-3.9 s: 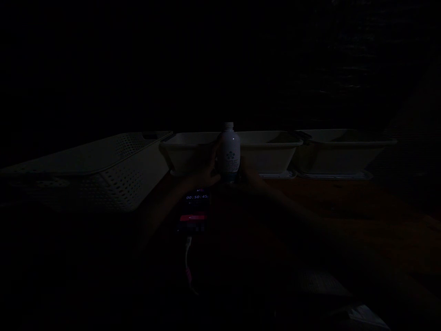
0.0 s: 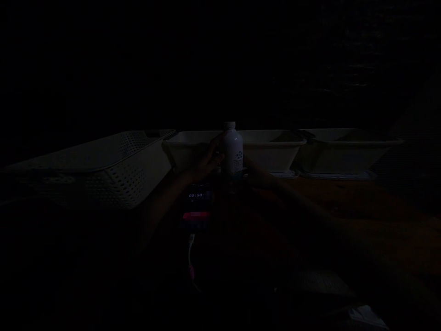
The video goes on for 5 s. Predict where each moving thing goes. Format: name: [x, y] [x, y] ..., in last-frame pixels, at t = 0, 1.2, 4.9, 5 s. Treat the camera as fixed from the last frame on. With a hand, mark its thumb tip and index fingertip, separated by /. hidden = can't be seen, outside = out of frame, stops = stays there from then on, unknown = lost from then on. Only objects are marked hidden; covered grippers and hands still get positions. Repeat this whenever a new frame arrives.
left hand: [224, 157]/[223, 132] [221, 153]/[219, 129] [229, 165]/[225, 132] [230, 166]/[226, 133]
right hand: [232, 184]/[229, 154] [230, 180]/[231, 161] [232, 175]/[229, 168] [231, 175]/[229, 169]

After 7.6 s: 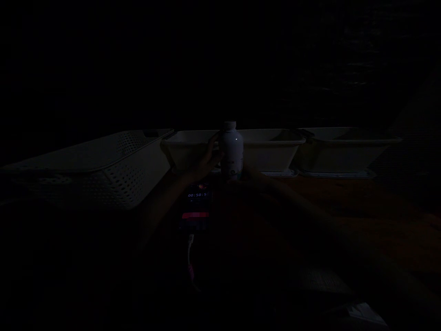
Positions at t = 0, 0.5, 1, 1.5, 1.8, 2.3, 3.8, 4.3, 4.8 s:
left hand: [223, 154]/[219, 131] [224, 154]/[220, 132] [225, 154]/[221, 132] [226, 154]/[220, 131] [225, 155]/[219, 131] [226, 154]/[219, 132] [223, 152]/[217, 132] [225, 156]/[223, 148] [225, 156]/[224, 150]
right hand: [228, 177]/[226, 171] [227, 176]/[225, 170] [230, 184]/[230, 159] [230, 183]/[232, 152] [231, 182]/[232, 151] [231, 183]/[229, 156] [230, 183]/[225, 169] [225, 186]/[222, 176] [226, 186]/[223, 176]

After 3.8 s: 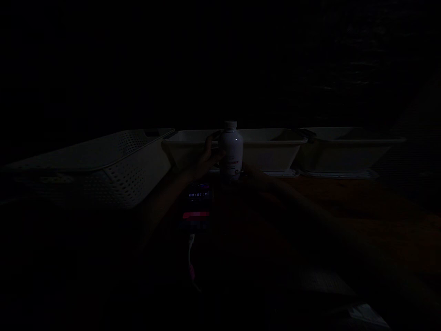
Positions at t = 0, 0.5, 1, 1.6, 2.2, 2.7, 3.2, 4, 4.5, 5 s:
left hand: [224, 152]/[219, 131] [226, 156]/[225, 148] [226, 156]/[225, 150] [226, 157]/[223, 150] [226, 156]/[224, 152] [224, 158]/[223, 150] [226, 158]/[226, 149] [226, 158]/[226, 149] [225, 156]/[225, 152] [227, 158]/[225, 143]

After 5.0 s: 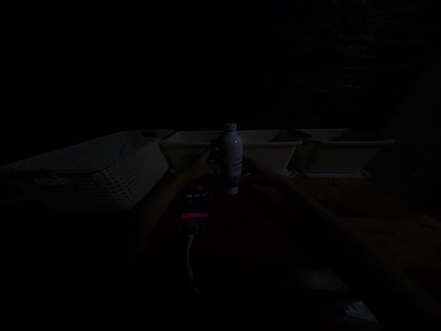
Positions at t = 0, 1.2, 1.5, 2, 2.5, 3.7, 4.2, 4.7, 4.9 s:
white plastic bottle: [231, 155] [229, 154] [233, 154] [235, 153] [241, 152] [234, 154] stops
left hand: [225, 160]/[223, 145] [225, 160]/[222, 144] [228, 162]/[226, 146] [231, 169]/[227, 149] [233, 181]/[229, 141] [232, 177]/[221, 132] stops
right hand: [234, 185]/[227, 163] [228, 171]/[223, 160] [234, 155]/[229, 142] [238, 152]/[229, 150] [245, 145]/[235, 148] [235, 157]/[221, 159] [232, 156]/[224, 162] stops

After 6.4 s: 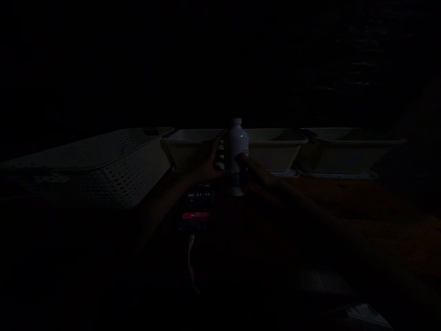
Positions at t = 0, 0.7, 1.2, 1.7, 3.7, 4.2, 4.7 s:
right hand: [237, 153]/[227, 160] [237, 153]/[227, 159] [237, 152]/[226, 159] [238, 152]/[227, 158] [242, 151]/[226, 156] [241, 151]/[226, 159] [240, 152]/[237, 155]

